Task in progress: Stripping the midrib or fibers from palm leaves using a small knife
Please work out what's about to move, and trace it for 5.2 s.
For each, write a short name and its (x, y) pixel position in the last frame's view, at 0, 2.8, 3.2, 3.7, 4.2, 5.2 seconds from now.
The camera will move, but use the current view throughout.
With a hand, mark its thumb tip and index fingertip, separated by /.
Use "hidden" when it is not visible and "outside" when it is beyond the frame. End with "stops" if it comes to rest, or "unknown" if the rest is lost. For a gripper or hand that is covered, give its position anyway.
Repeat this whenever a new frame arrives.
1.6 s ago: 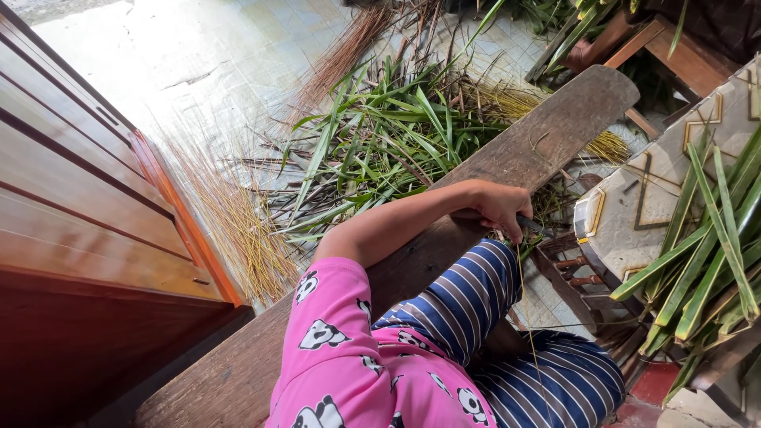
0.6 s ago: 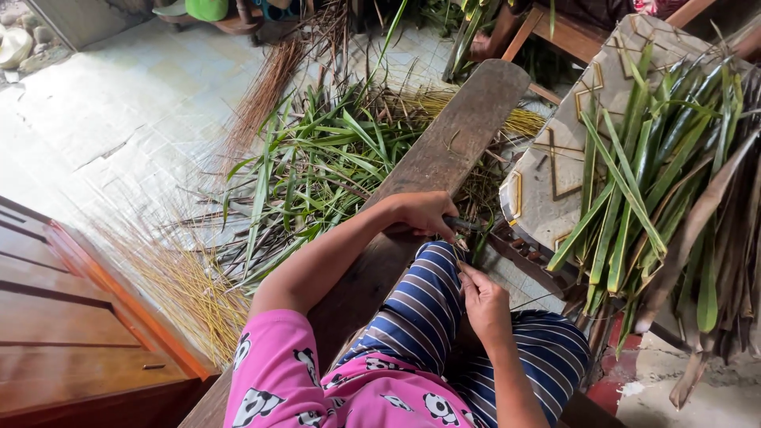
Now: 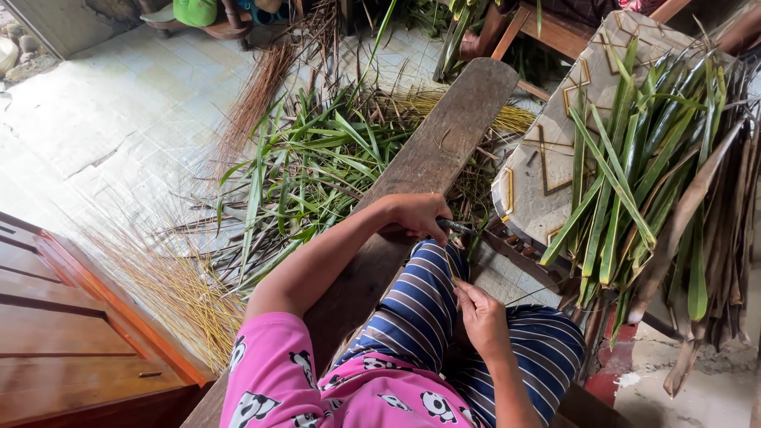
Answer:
small knife with dark handle: (451, 226) (344, 147) (310, 163) (253, 185) (172, 249) (195, 319)
thin yellow midrib: (452, 267) (429, 127) (363, 126) (238, 146) (133, 237) hidden
left hand: (446, 246)/(444, 242) (367, 136)/(362, 136) (325, 135)/(323, 141) (254, 154)/(252, 159) (146, 247)/(144, 242) (193, 324)/(187, 330)
right hand: (458, 294)/(454, 278) outside (568, 395)/(558, 401) (554, 357)/(546, 358) (551, 351)/(545, 357) (561, 347)/(560, 357)

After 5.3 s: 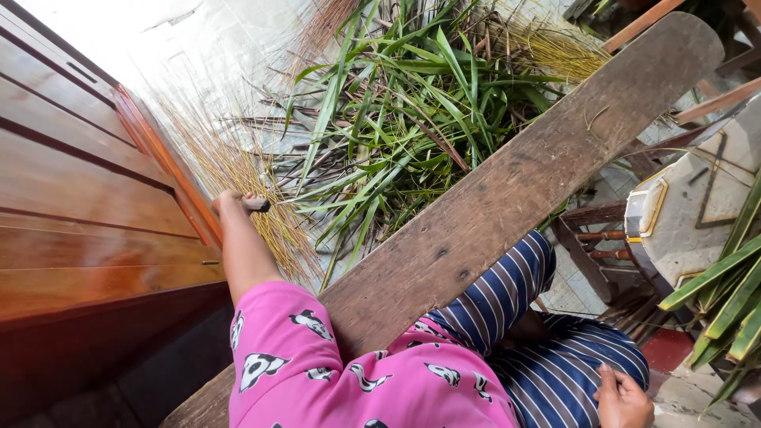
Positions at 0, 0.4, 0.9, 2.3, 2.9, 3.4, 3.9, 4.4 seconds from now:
small knife with dark handle: (251, 204) (330, 117) (589, 171) (569, 259) (562, 261) (565, 267) (551, 267) (548, 267)
left hand: (231, 202)/(233, 197) (335, 87)/(341, 90) (621, 170)/(627, 177) (568, 262)/(565, 268) (557, 256)/(547, 260) (558, 253)/(550, 263) (548, 262)/(541, 265) (544, 260)/(535, 262)
right hand: (605, 364)/(599, 371) (599, 364)/(592, 370) (598, 377)/(597, 374) (598, 323)/(641, 311) outside outside (711, 241)/(736, 225) outside

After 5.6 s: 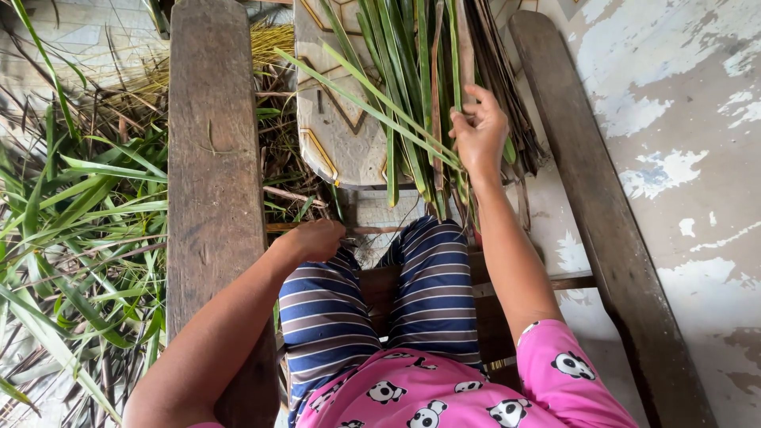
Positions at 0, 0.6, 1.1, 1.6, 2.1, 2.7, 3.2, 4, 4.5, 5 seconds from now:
forked green palm leaflet: (375, 105) (344, 92) (370, 56) (372, 52) (373, 74) hidden hidden hidden hidden hidden
pale tan dried palm leaflet: (466, 59) (466, 59) (466, 59) (466, 59) (466, 59) (467, 80) (411, 89) (404, 98) stops
brown dried palm leaflet with midrib: hidden hidden hidden hidden hidden hidden hidden (503, 71) (486, 61) (485, 59)
right hand: (456, 115)/(465, 89) (379, 123)/(393, 90) (377, 138)/(371, 111) (374, 124)/(383, 88) (454, 107)/(490, 92) (446, 97)/(472, 64) (409, 100)/(432, 85) (491, 123)/(517, 100) (505, 115)/(512, 97) (487, 117)/(504, 110)

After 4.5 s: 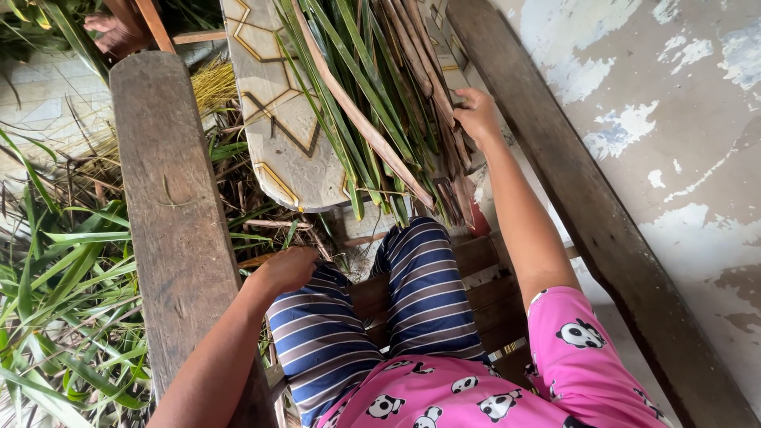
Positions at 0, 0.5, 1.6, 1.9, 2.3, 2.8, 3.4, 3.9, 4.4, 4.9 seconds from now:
small knife with dark handle: hidden hidden (322, 256) (288, 255) (226, 292) (216, 293) (221, 302) (214, 325) (116, 321) (10, 316)
brown dried palm leaflet with midrib: (426, 59) (422, 59) (463, 40) (412, 56) (182, 182) (150, 203) (114, 212) (79, 248) (140, 280) (203, 282)
left hand: (317, 267)/(317, 266) (316, 267)/(319, 261) (314, 255)/(311, 262) (297, 248)/(306, 248) (225, 284)/(237, 266) (218, 279)/(227, 259) (219, 281)/(225, 258) (203, 277)/(208, 259) (87, 283)/(89, 268) outside
right hand: (457, 108)/(460, 89) (437, 115)/(453, 103) (475, 97)/(472, 97) (435, 126)/(432, 132) (282, 234)/(291, 248) (241, 242)/(255, 256) (246, 243)/(252, 245) (248, 283)/(255, 283) (347, 309)/(342, 308) (480, 296)/(474, 291)

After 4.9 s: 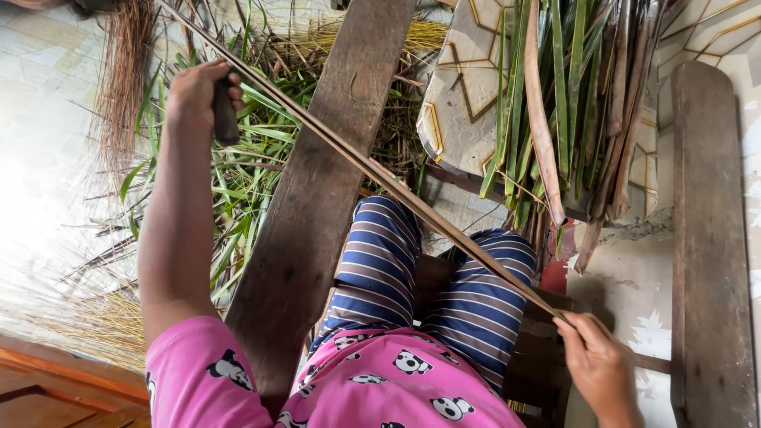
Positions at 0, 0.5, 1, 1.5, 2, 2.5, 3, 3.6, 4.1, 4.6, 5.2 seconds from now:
small knife with dark handle: (224, 105) (139, 91) (221, 123) (387, 204) (357, 169) (352, 171) (280, 144) (264, 146) (320, 170) stops
brown dried palm leaflet with midrib: (357, 160) (370, 193) (418, 144) (353, 121) (330, 98) (314, 97) (632, 195) (344, 110) (334, 103) (344, 130) (340, 133)
brown dried leaf blade strip: hidden (334, 184) (360, 162) (347, 123) (349, 134) (332, 129) (266, 124) hidden hidden hidden hidden
left hand: (225, 67)/(228, 63) (121, 58)/(129, 50) (227, 88)/(235, 88) (412, 200)/(417, 183) (376, 165)/(374, 158) (371, 164)/(371, 157) (294, 130)/(290, 123) (250, 110)/(244, 106) (334, 141)/(339, 127) stops
right hand: (560, 326)/(556, 319) (600, 353)/(595, 347) (528, 311)/(524, 281) (444, 243)/(431, 221) (390, 190)/(388, 178) (407, 187)/(401, 185) (529, 203)/(525, 194) (397, 213)/(384, 207) (396, 209)/(384, 206) (396, 213)/(383, 212) (420, 245)/(407, 244)

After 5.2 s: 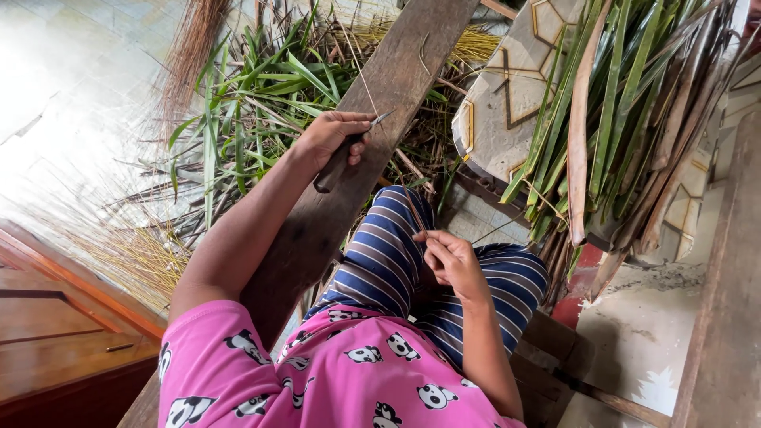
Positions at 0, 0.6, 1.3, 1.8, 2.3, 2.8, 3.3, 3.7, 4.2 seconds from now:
small knife with dark handle: (350, 147) (343, 145) (303, 107) (253, 58) (323, 130) (388, 196) (383, 194) (377, 183) (385, 196)
brown dried palm leaflet with midrib: (376, 117) (379, 140) (383, 174) (392, 190) (432, 209) (410, 135) (402, 136) (394, 130) (401, 143)
left hand: (370, 125)/(376, 116) (365, 125)/(372, 117) (315, 75)/(324, 68) (268, 17)/(261, 15) unknown
right hand: (430, 241)/(418, 237) (440, 268)/(427, 263) (463, 323)/(447, 321) (499, 365)/(484, 365) (489, 345)/(475, 342) (447, 259)/(438, 253) (446, 252)/(443, 237) stops

